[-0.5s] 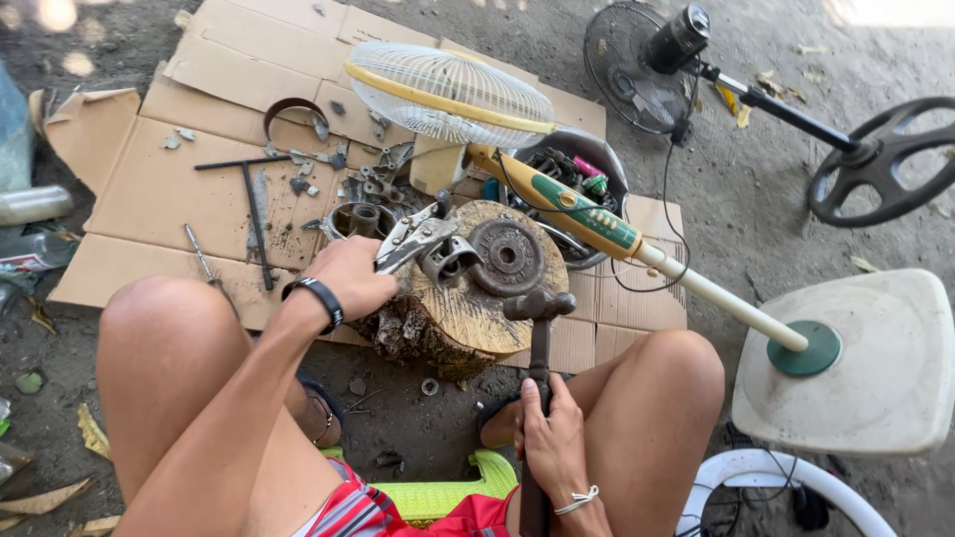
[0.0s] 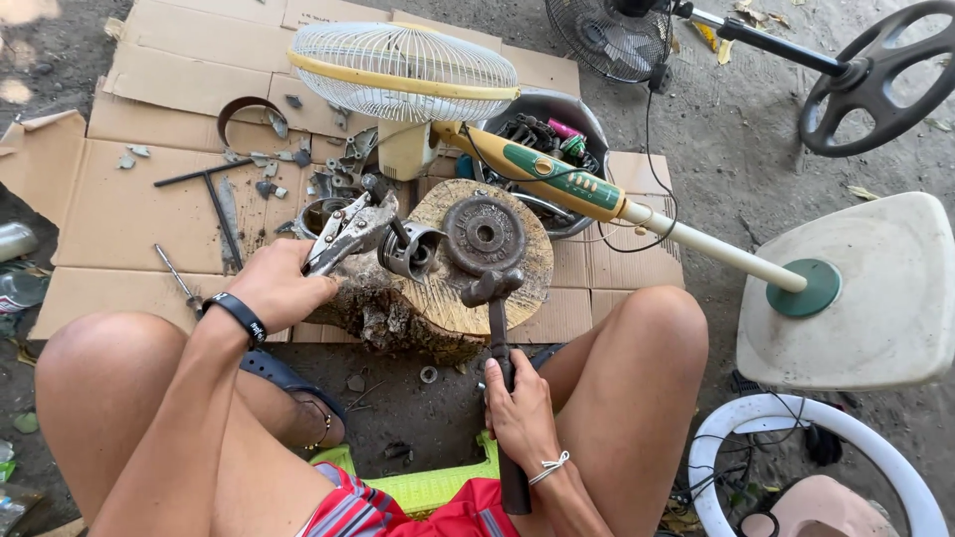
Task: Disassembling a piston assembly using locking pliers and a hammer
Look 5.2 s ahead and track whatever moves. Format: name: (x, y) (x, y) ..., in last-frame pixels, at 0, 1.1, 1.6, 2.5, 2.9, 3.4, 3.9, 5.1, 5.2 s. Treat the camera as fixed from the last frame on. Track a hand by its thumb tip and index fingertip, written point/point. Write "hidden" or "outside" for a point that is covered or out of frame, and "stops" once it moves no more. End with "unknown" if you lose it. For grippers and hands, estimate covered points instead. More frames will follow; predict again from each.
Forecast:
silver locking pliers: (348, 237) (348, 243) (330, 240) (355, 244) (366, 248) (380, 246) (394, 246) (391, 241) (387, 243)
ball-peen hammer: (500, 355) (501, 355) (501, 355) (501, 357) (501, 355) (523, 309) (525, 251) (550, 267) (549, 284)
left hand: (321, 286)/(314, 295) (319, 300)/(317, 298) (309, 300)/(305, 302) (323, 301)/(315, 304) (325, 299)/(324, 306) (335, 295)/(339, 303) (346, 301)/(348, 298) (358, 291)/(363, 294) (349, 289)/(355, 294)
right hand: (489, 364)/(490, 373) (491, 367)/(495, 384) (492, 368)/(496, 385) (491, 371)/(494, 384) (491, 370)/(493, 381) (504, 340)/(505, 331) (500, 297)/(509, 300) (539, 306)/(546, 308) (538, 332)/(542, 324)

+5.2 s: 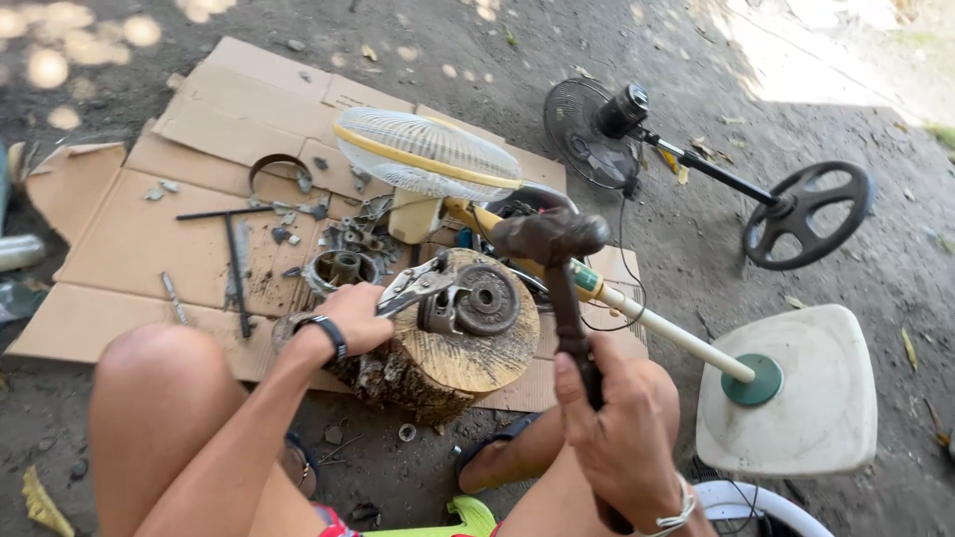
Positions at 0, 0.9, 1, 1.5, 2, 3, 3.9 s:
silver locking pliers: (413, 286) (383, 283) (385, 284) (383, 287) (374, 286) (373, 281) (404, 293)
ball-peen hammer: (570, 328) (582, 362) (579, 362) (575, 367) (573, 371) (570, 378) (564, 375)
metal piston with connecting rod: (439, 309) (443, 303) (445, 302) (441, 303) (442, 303) (442, 297) (458, 302)
left hand: (374, 324)/(378, 329) (349, 320)/(343, 322) (351, 323)/(349, 326) (347, 327)/(343, 329) (337, 328)/(332, 326) (337, 325)/(332, 324) (359, 327)/(358, 333)
right hand: (560, 366)/(561, 362) (572, 394)/(572, 399) (571, 393)/(570, 404) (567, 398)/(567, 411) (566, 399)/(563, 416) (563, 406)/(563, 422) (555, 402)/(561, 421)

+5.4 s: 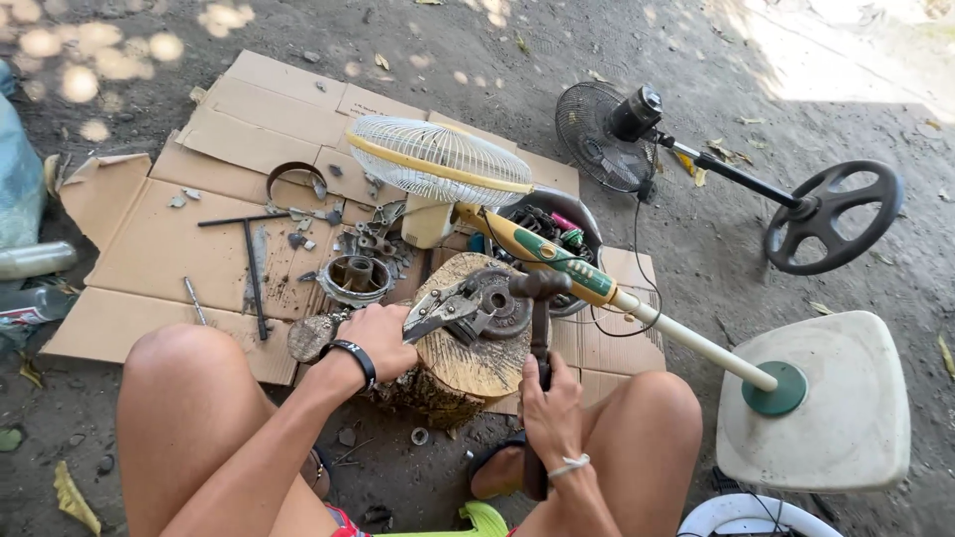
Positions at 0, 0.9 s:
silver locking pliers: (439, 310) (380, 348)
ball-peen hammer: (539, 358) (506, 386)
metal piston with connecting rod: (469, 322) (444, 333)
left hand: (394, 348)/(397, 343) (337, 379)/(339, 370)
right hand: (526, 360)/(525, 368) (493, 390)/(510, 390)

